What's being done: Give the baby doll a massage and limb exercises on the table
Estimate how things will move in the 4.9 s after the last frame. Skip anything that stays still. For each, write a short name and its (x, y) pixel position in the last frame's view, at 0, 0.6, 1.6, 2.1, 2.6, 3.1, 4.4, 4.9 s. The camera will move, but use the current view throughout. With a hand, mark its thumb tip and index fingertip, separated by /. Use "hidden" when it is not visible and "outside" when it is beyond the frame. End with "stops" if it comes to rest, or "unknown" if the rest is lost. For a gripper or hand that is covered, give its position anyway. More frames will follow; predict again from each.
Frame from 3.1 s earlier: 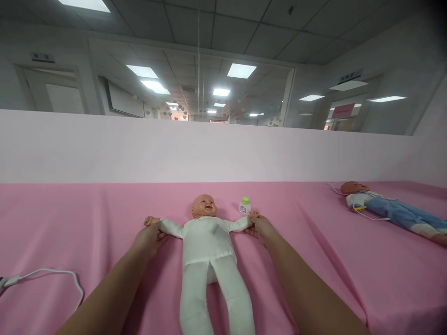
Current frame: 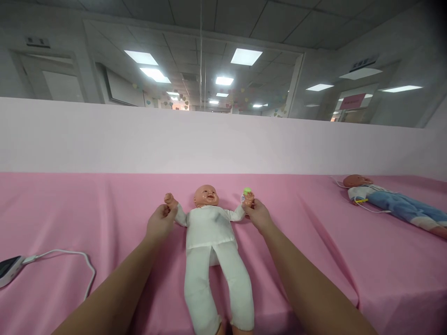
left hand: (177, 207)/(175, 212) (198, 221)/(198, 216) (197, 218)/(196, 212) (177, 209)/(175, 214) (166, 209)/(144, 205) (169, 216)/(148, 208) unknown
right hand: (243, 206)/(245, 202) (224, 224)/(214, 219) (228, 218)/(222, 210) (239, 207)/(238, 204) (244, 205)/(245, 208) stops

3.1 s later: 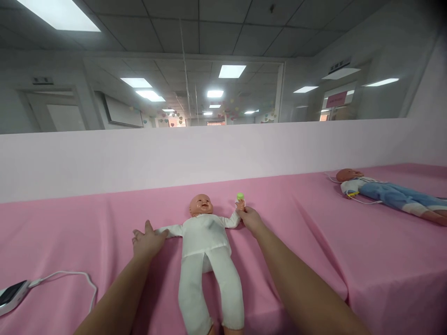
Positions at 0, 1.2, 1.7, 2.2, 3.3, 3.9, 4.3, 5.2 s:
right hand: (237, 211)/(238, 214) (237, 211)/(238, 215) (236, 212)/(238, 215) (222, 218)/(221, 211) (230, 213)/(230, 211) (239, 211)/(241, 211) (215, 231)/(209, 222) (238, 211)/(240, 211)

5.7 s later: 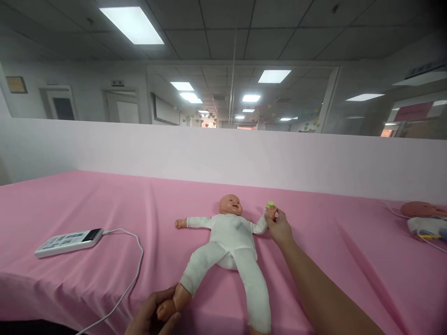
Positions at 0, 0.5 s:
right hand: (266, 215)/(274, 209) (242, 226)/(239, 215)

